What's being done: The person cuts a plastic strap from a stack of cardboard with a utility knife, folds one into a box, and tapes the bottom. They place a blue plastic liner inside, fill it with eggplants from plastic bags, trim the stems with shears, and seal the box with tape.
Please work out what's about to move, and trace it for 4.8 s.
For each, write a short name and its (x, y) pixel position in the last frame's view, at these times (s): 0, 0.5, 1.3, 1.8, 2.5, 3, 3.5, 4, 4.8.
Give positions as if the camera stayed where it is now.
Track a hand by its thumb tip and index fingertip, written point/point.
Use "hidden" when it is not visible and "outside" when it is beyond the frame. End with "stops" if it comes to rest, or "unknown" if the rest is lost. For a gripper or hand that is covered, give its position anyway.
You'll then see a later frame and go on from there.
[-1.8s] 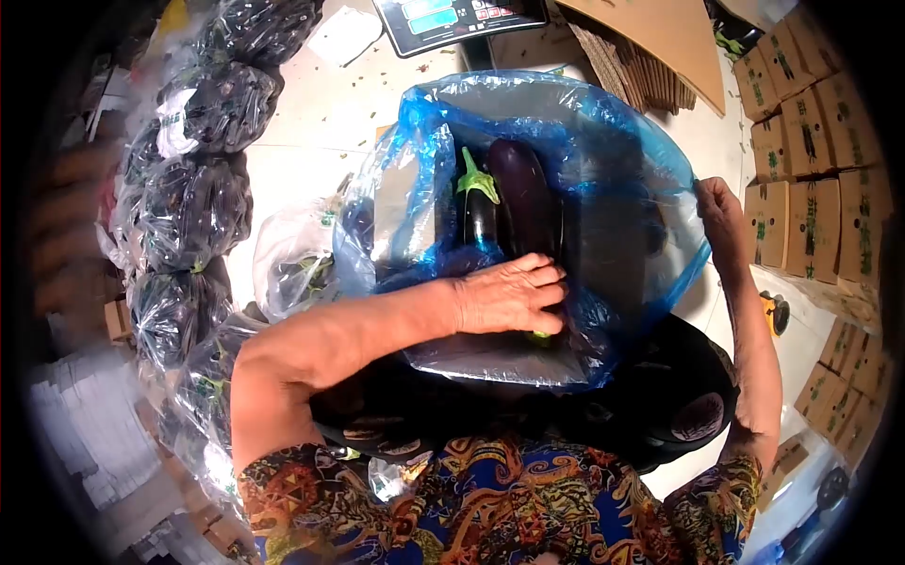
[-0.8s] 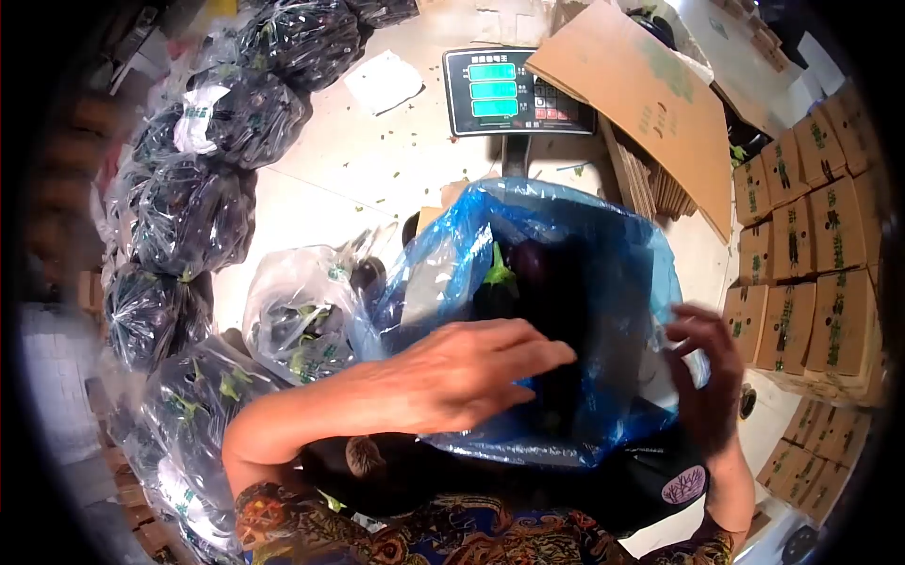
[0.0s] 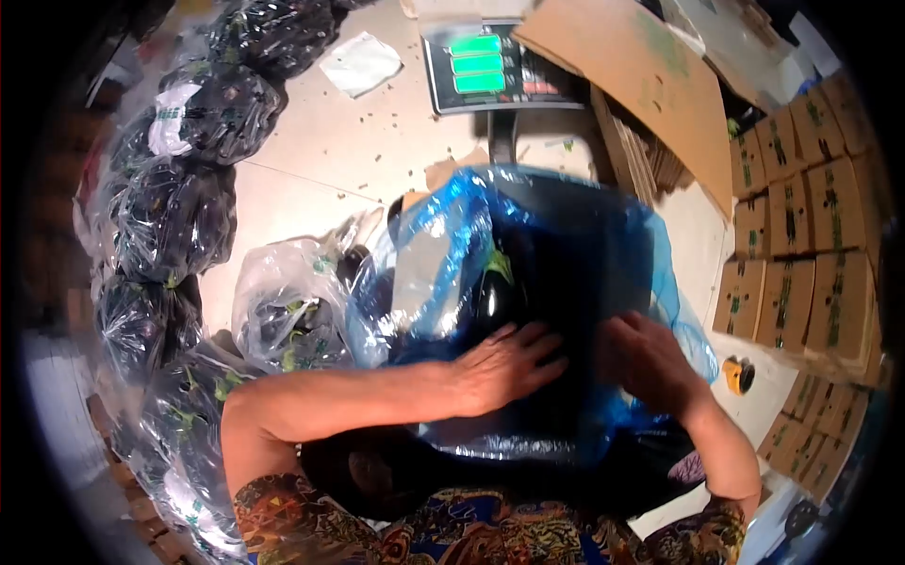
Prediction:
blue plastic liner: (523, 311) (536, 319) (449, 341) (458, 323) (464, 317) (470, 318) (475, 336) (536, 361) (542, 336)
long purple eggplant: (544, 318) (572, 343) (364, 403) (370, 393) stops
curved dark eggplant with scar near the stem: hidden hidden hidden (333, 357) (333, 357) (328, 356) (284, 372) (311, 434) (521, 355)
crumpled clear plastic bag with a few eggplants: (293, 304) (293, 304) (293, 304) (300, 347) (302, 351) (306, 344) (287, 310) stops
left hand: (531, 380)/(559, 363) (559, 382)/(594, 338) (387, 384)/(362, 366) (323, 412)/(325, 408) (309, 340)/(292, 328) (312, 339)/(295, 323) (258, 376)/(228, 336) (306, 421)/(145, 289) (572, 291)/(528, 254)
right hand: (609, 353)/(607, 340) (620, 358)/(616, 344) (487, 375)/(471, 363) (495, 368)/(477, 358) (495, 373)/(492, 357) (498, 367)/(497, 356) (517, 372)/(506, 355) (577, 409)/(557, 395) (628, 320)/(637, 302)

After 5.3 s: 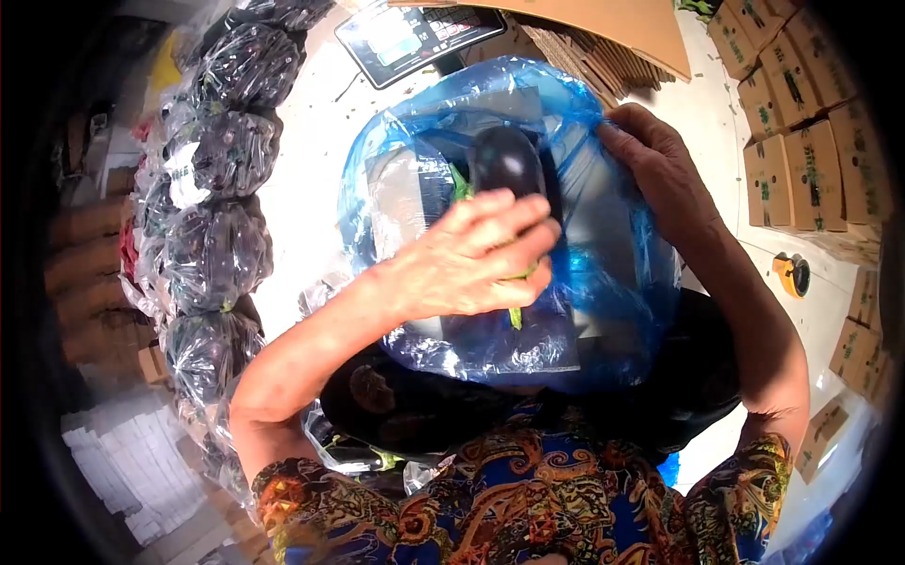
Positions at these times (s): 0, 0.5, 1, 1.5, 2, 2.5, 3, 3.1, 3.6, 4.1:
blue plastic liner: (512, 233) (497, 226) (442, 221) (447, 234) (434, 229) (447, 244) (503, 227) (466, 233) (521, 229) (527, 228)
curved dark eggplant with scar near the stem: (509, 198) (518, 208) (484, 219) stops
crumpled clear plastic bag with a few eggplants: (325, 299) (325, 299) (325, 299) (325, 299) (325, 299) (332, 320) (338, 322) (336, 322) (359, 324) (354, 308)
left hand: (503, 270)/(537, 266) (503, 282)/(540, 253) (463, 222)/(473, 184) (382, 174)/(344, 135) (376, 185)/(353, 155) (366, 290)/(362, 281) (303, 318)/(306, 319) (308, 309)/(311, 310) (334, 333)/(325, 337) (341, 340)/(323, 341)
right hand: (606, 126)/(596, 134) (579, 170)/(573, 174) (639, 84)/(613, 90) (565, 104)/(562, 114) (532, 142)/(534, 131) (539, 314)/(505, 284) (590, 309)/(588, 269) (526, 305)/(522, 277) (586, 336)/(557, 309) (607, 345)/(592, 340)

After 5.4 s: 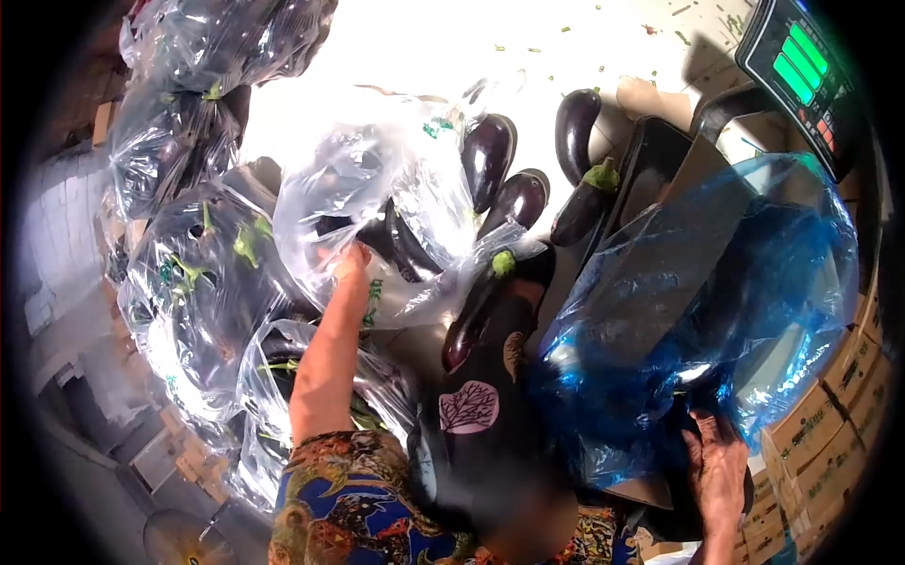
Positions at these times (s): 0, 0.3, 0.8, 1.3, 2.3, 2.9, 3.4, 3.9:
blue plastic liner: (693, 318) (701, 321) (717, 339) (739, 380) (746, 467) (729, 358) (712, 335) (672, 305)
plump dark eggplant: (704, 309) (704, 309) (704, 309) (704, 309) (817, 398) (683, 295) (445, 207) (394, 226)
crumpled clear plastic bag with a few eggplants: (379, 205) (412, 216) stops
left hand: (347, 231)/(338, 237) (354, 281)/(367, 283) (673, 452)/(713, 413) (622, 333)/(646, 329) (767, 477)/(854, 359) (733, 330)/(706, 168) (477, 210)/(441, 144) (411, 209)/(366, 194)
right hand: (696, 435)/(699, 417) (689, 450)/(697, 424) (630, 450)/(630, 424) (725, 411)/(728, 394) unknown

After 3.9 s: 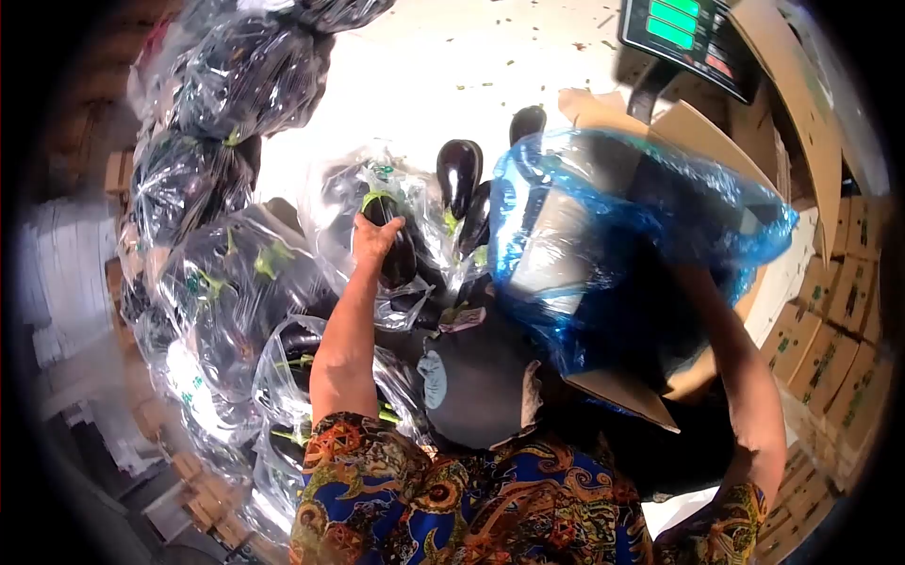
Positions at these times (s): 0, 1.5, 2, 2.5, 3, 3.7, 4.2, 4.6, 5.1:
blue plastic liner: (622, 247) (676, 305) (677, 272) (663, 311) (625, 284) (661, 272) (660, 297) (637, 292) (649, 329)
curved dark eggplant with scar near the stem: hidden (629, 216) (591, 186) (600, 238) (593, 258) (587, 252) hidden hidden hidden
left hand: (402, 221)/(365, 215) (716, 288)/(766, 232) (676, 238)/(752, 193) (732, 325)/(728, 197) (680, 297)/(665, 207) (636, 258)/(672, 212) (639, 477)/(685, 435) (406, 170)/(412, 159) (396, 235)/(378, 235)
right hand: (649, 233)/(660, 207) (750, 221)/(720, 211) (691, 389)/(656, 366) (649, 468)/(653, 462) (721, 221)/(731, 209) (781, 243)/(768, 208) (815, 209)/(792, 194) (808, 239)/(812, 223) (702, 332)/(695, 309)

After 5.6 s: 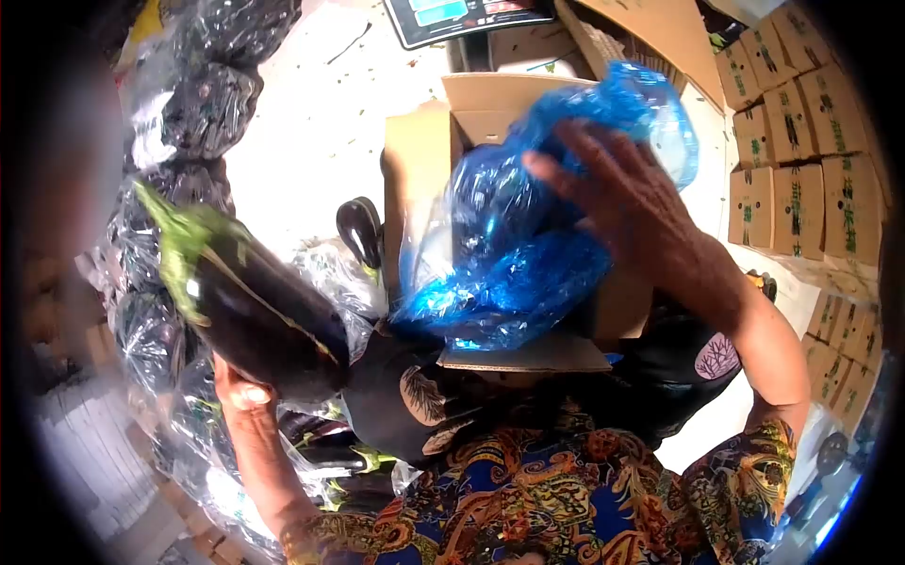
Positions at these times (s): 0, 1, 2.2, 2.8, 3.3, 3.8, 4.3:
blue plastic liner: (530, 226) (556, 276) (529, 279) (523, 281) stops
plump dark eggplant: (254, 311) (443, 370) (539, 235) hidden hidden hidden hidden
crumpled clear plastic bag with a few eggplants: (332, 290) (332, 290) (332, 290) (332, 290) (324, 313) (330, 315) (332, 315)
left hand: (262, 389)/(246, 281) (438, 392)/(470, 289) (563, 277)/(506, 216) (456, 263)/(467, 224) (384, 358)/(384, 352) (358, 360)/(349, 345) (404, 357)/(402, 343)
right hand: (586, 225)/(543, 168) (655, 374)/(625, 333) (661, 372)/(660, 340) (628, 357)/(615, 338) (567, 297)/(542, 272) (536, 299)/(534, 277) (526, 298)/(535, 275)

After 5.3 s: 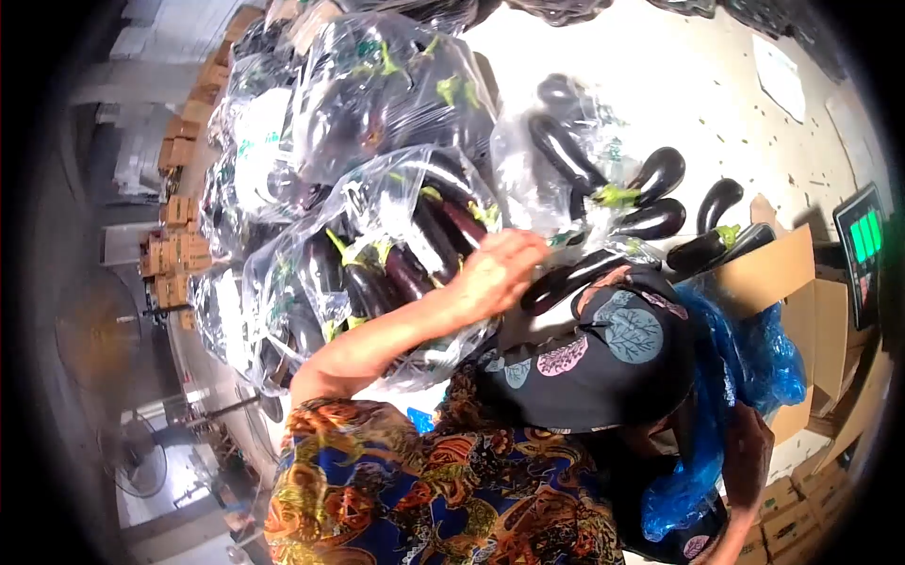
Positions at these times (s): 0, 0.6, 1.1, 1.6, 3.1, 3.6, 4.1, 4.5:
clear plastic bag full of eggplants: (382, 268) (403, 260) (411, 268) stops
glossy dark eggplant: (452, 181) (452, 181) (451, 185) (401, 163) (502, 214) stops
reddish-purple eggplant: (464, 223) (464, 223) (464, 223) (464, 223) (534, 223) (526, 196) (524, 249) (524, 249)
left hand: (526, 274)/(543, 245) (375, 173)/(378, 155) (458, 203)/(486, 176) (405, 178)/(417, 138) (541, 251)/(541, 195) (498, 128)/(506, 128) (471, 252)/(490, 227) (398, 298)/(432, 269)
right hand: (735, 429)/(732, 410) (717, 433)/(717, 407) (713, 447)/(718, 425) (720, 444)/(723, 426) (710, 435)/(711, 420) (706, 444)/(708, 428) (700, 449)/(702, 432) (699, 454)/(710, 427)

